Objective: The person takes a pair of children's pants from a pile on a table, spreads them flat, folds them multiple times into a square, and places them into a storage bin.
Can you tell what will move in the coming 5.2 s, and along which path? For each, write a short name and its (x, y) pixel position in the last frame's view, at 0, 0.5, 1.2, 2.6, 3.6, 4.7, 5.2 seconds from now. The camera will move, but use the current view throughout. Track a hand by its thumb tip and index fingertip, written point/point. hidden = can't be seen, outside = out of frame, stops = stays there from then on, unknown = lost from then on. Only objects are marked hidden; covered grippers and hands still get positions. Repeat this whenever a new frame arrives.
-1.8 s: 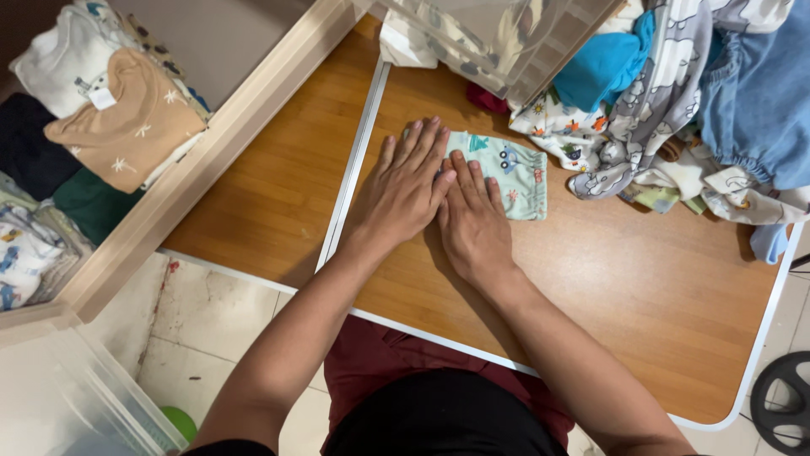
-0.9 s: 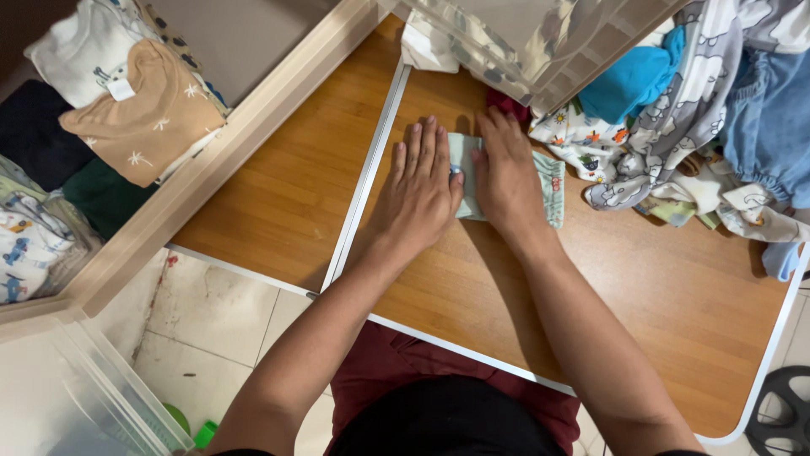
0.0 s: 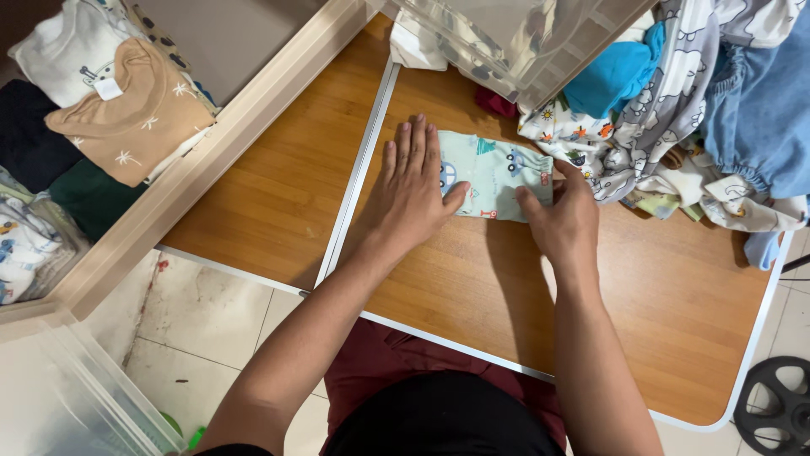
mint green children's pants with car print: (486, 177) (480, 176) (446, 181) (446, 175) (445, 177) (445, 189) (456, 199)
left hand: (466, 184)/(427, 124) (464, 194)/(456, 181) (445, 231)/(415, 209) (409, 143)/(411, 144) (428, 136)/(420, 154) (442, 141)/(426, 147) (436, 145)/(438, 151)
right hand: (523, 194)/(558, 166) (522, 176)/(550, 148) (444, 205)/(448, 165) (475, 147)/(481, 164) (471, 142)/(477, 158) (450, 159)/(459, 150) (499, 140)/(483, 167)

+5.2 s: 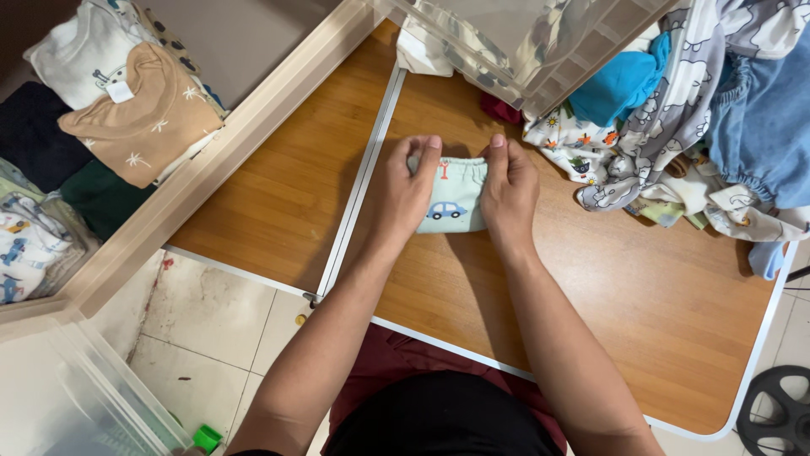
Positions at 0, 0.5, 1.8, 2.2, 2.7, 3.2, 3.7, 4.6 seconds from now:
mint green children's pants with car print: (453, 195) (444, 181) (453, 197) (444, 187) (447, 194) (460, 189) (482, 180) (474, 181)
left hand: (435, 141)/(437, 148) (424, 134)/(416, 155) (452, 184)/(444, 160) (432, 224)/(441, 208) (468, 170)/(444, 136) (484, 174)/(476, 147) (449, 173)/(452, 166) (447, 182)/(440, 167)
right hand: (497, 138)/(481, 164) (493, 164)/(498, 159) (480, 170)/(471, 167) (472, 214)/(479, 193) (476, 221)/(482, 204) (496, 199)/(530, 163) (510, 195)/(513, 177) (505, 196)/(507, 174)

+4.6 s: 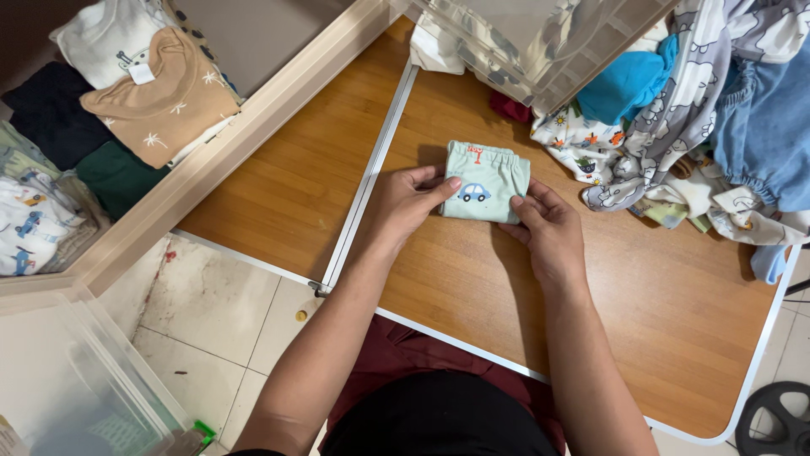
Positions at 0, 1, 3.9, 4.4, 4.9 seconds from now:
mint green children's pants with car print: (485, 184) (208, 197) hidden hidden hidden
left hand: (459, 183)/(452, 170) (197, 205)/(203, 179) unknown
right hand: (516, 199)/(517, 178) (294, 183)/(296, 147) unknown

